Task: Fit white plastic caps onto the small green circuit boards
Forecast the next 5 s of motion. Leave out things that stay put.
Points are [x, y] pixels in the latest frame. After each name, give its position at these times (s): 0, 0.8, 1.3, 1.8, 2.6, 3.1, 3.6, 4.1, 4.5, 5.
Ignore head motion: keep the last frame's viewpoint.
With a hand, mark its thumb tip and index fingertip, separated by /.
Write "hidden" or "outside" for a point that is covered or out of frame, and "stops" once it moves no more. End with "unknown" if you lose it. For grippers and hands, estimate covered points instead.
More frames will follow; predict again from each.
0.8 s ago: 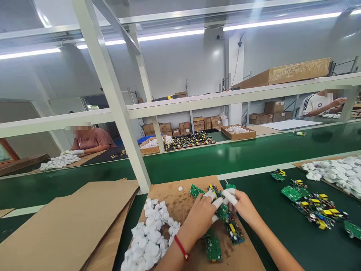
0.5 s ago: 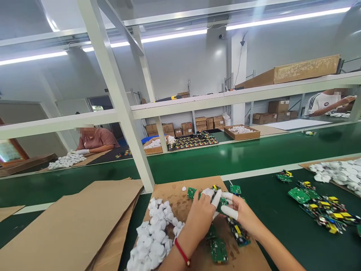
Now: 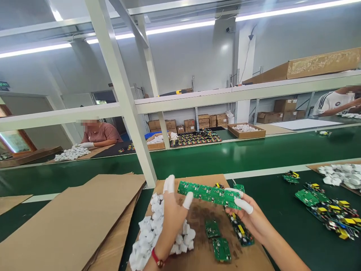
long green circuit board strip: [210, 194] [211, 197] [214, 197] [191, 191] [208, 206] [220, 196] [214, 204] [214, 206] [210, 203] [206, 210]
small green circuit board: hidden hidden hidden [234, 193] [241, 202] stops
small green circuit board: hidden hidden hidden hidden hidden [194, 208] [185, 189] stops
left hand: [189, 192]/[176, 176] [192, 197]/[189, 192] [196, 203]/[195, 196] [183, 198]/[183, 191] [194, 200]/[192, 195] [196, 208]/[198, 198] [196, 210]/[190, 190] [201, 215]/[203, 205] [195, 211]/[199, 202] [198, 209]/[199, 200]
right hand: [234, 198]/[226, 192] [229, 196]/[230, 188] [237, 192]/[235, 185] [229, 201]/[225, 188] [221, 209]/[216, 199] [226, 202]/[223, 193] [224, 204]/[219, 196] [222, 206]/[220, 197] [221, 208]/[218, 197] [217, 212]/[214, 193]

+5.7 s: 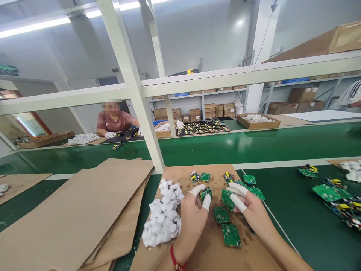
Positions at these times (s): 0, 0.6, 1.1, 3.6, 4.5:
long green circuit board strip: [232, 183] [232, 183] [232, 183] [211, 211] [219, 188]
small green circuit board: [206, 194] [212, 195] [216, 203] hidden [216, 206]
small green circuit board: [228, 198] [232, 205] stops
left hand: [206, 194]/[206, 187] [205, 200]/[209, 186] [208, 200]/[212, 193] [203, 208]/[218, 196] [199, 184]/[197, 179]
right hand: [231, 194]/[226, 184] [260, 179]/[256, 172] [255, 193]/[252, 184] unknown

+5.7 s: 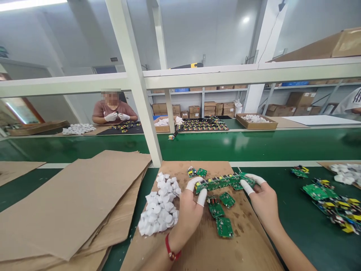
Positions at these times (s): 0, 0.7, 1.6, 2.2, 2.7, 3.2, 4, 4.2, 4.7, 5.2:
long green circuit board strip: [223, 182] [219, 188] [231, 178] [221, 191] [219, 192] [217, 192] [220, 197] [220, 197] hidden hidden
small green circuit board: hidden hidden hidden hidden hidden hidden hidden hidden [181, 175] [182, 168]
small green circuit board: hidden hidden [190, 177] [212, 164] stops
small green circuit board: hidden hidden hidden hidden hidden hidden hidden hidden [244, 189] [251, 203]
left hand: [205, 192]/[205, 181] [202, 183]/[201, 177] [191, 180]/[185, 170] [205, 191]/[201, 174] unknown
right hand: [243, 180]/[245, 175] [233, 188]/[228, 180] [239, 183]/[238, 178] [231, 191]/[226, 183] [230, 191]/[228, 183] [240, 184]/[239, 174] [226, 198]/[223, 187] [225, 198]/[223, 188] [238, 185]/[236, 176] [199, 217]/[182, 211]

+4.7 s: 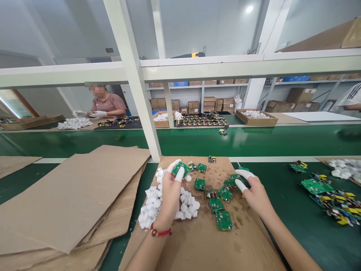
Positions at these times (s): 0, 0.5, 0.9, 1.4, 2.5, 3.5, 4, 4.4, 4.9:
small green circuit board: [180, 170] [182, 163] [184, 166] [186, 171] [207, 191] [207, 186] [203, 180] [206, 185] [211, 186]
white plastic cap: hidden hidden [199, 206] [206, 199] [226, 186] [231, 183] [221, 188] [223, 186] [228, 185]
small green circuit board: [244, 183] [252, 195] stops
left hand: [184, 167]/[182, 162] [178, 164]/[179, 163] [180, 164]/[183, 165] [182, 165]/[188, 166] [215, 201]/[210, 180] [210, 188]/[208, 176] [200, 179]/[202, 177] [202, 178]/[210, 179] [211, 184]/[215, 183]
right hand: [238, 179]/[236, 171] [199, 211]/[182, 205] [200, 205]/[198, 208] [206, 195]/[200, 194] [228, 181]/[224, 177] [230, 180]/[224, 178] [225, 186]/[220, 185] [225, 183]/[221, 182] [228, 184]/[225, 181]

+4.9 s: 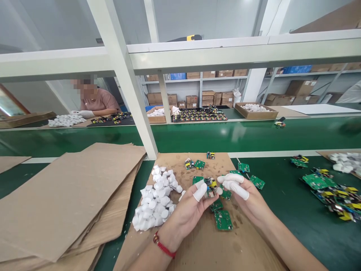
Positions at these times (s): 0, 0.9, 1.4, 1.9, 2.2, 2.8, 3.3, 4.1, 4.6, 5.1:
small green circuit board: [210, 187] [231, 216] [231, 218] [231, 212] [229, 214] [233, 216] [238, 230] [238, 228] [238, 223] [237, 219]
white plastic cap: [227, 184] [242, 226] [240, 226] [235, 216] [234, 211] [240, 220] [243, 245] [242, 240] [241, 235] [242, 224]
left hand: [210, 184]/[214, 183] [233, 227]/[241, 210] [235, 234]/[242, 221] [237, 223]/[240, 213] [235, 212]/[240, 211] [236, 228]/[240, 211] [240, 251]/[244, 227] [244, 245]/[234, 236] [245, 239]/[231, 224] [245, 233]/[239, 217]
right hand: [228, 184]/[225, 181] [235, 226]/[216, 198] [240, 231]/[225, 219] [229, 224]/[221, 221] [227, 226]/[217, 215] [245, 241]/[225, 220] [261, 249]/[231, 239] [252, 253]/[229, 238] [243, 242]/[234, 240] [239, 235]/[227, 228]

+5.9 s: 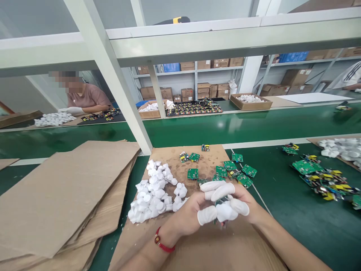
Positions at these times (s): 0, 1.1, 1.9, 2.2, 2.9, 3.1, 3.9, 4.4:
small green circuit board: [222, 207] [219, 206] [214, 198] [217, 204] [215, 206] [215, 202] [215, 200] [210, 200]
white plastic cap: [226, 212] [222, 200] [214, 190] [218, 196] [216, 199] [216, 196] [217, 194] [213, 196]
left hand: [222, 211]/[234, 215] [221, 197]/[230, 207] [209, 185]/[219, 192] [209, 190]/[223, 196] [213, 193]/[220, 206] [214, 191]/[222, 200] [211, 189]/[220, 200] [204, 177]/[216, 191]
right hand: [232, 206]/[215, 204] [223, 197]/[208, 199] [224, 186]/[203, 179] [227, 193]/[205, 186] [220, 202]/[203, 183] [220, 199]/[203, 182] [218, 209]/[204, 187] [213, 214]/[204, 184]

